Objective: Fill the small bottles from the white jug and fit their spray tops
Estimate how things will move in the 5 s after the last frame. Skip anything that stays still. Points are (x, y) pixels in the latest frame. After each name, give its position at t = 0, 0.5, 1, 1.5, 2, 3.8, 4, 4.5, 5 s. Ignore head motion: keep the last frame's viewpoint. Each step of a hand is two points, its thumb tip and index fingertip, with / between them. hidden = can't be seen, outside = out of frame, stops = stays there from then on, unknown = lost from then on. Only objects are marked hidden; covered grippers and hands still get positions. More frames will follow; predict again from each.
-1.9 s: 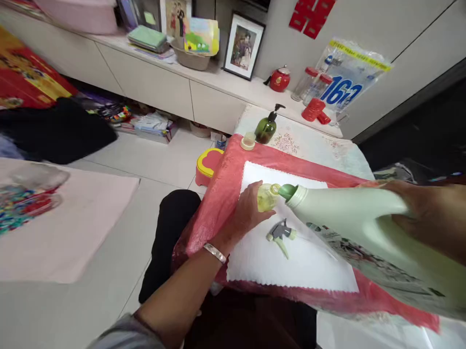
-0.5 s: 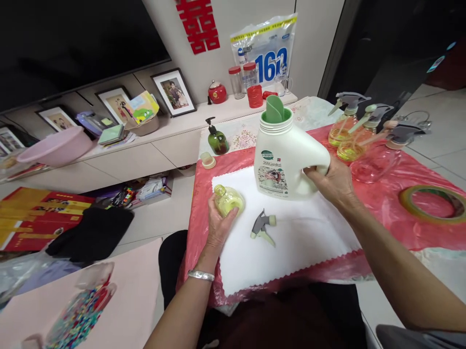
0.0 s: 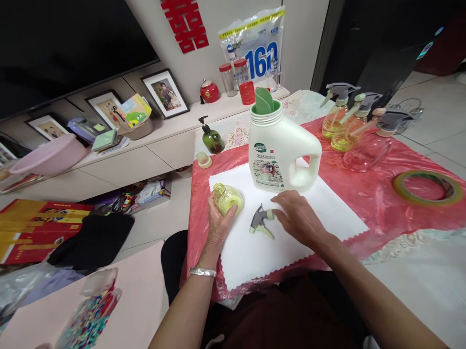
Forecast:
grey and pale green spray top: (260, 218) (255, 219) (241, 131) (217, 172) (221, 178) (221, 185) stops
left hand: (235, 204)/(219, 191) (237, 205)/(219, 190) (238, 206)/(221, 190) (239, 205)/(221, 190) (239, 205)/(221, 189) (218, 199)/(217, 190) (219, 194)/(218, 187) (218, 192)/(219, 187) (220, 196)/(218, 187)
right hand: (278, 207)/(274, 203) (268, 217)/(265, 217) (225, 148)/(228, 144) (206, 182)/(210, 179) (215, 189)/(215, 181) (221, 196)/(224, 183) (221, 195)/(221, 183) (222, 190)/(220, 184) (223, 192)/(219, 187)

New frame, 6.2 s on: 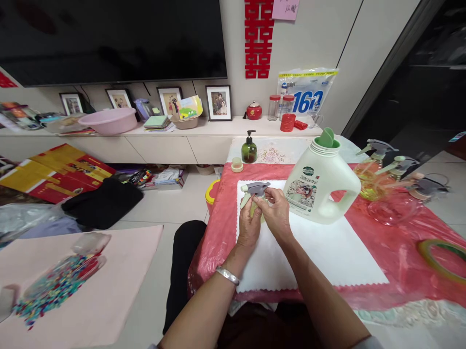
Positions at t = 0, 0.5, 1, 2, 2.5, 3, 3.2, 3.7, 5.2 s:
left hand: (261, 204)/(257, 193) (260, 206)/(254, 193) (259, 206)/(254, 192) (257, 204)/(254, 191) (265, 196)/(257, 191) (261, 197)/(257, 193) (259, 197)/(257, 194) (252, 196)/(256, 192) (257, 197)/(257, 193)

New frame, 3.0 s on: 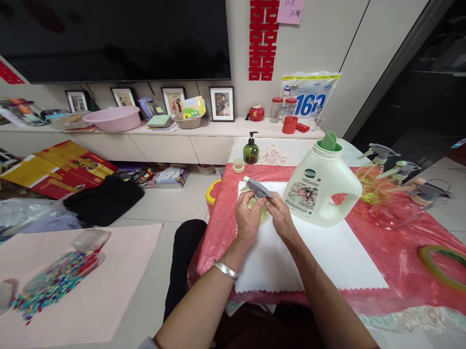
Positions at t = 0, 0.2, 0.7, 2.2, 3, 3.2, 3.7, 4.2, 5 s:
left hand: (261, 198)/(258, 193) (260, 198)/(258, 195) (253, 197)/(257, 193) (258, 198)/(258, 193) (260, 199)/(257, 194) (259, 198)/(259, 195) (260, 201)/(256, 193) (262, 201)/(258, 195) (252, 216)/(249, 201)

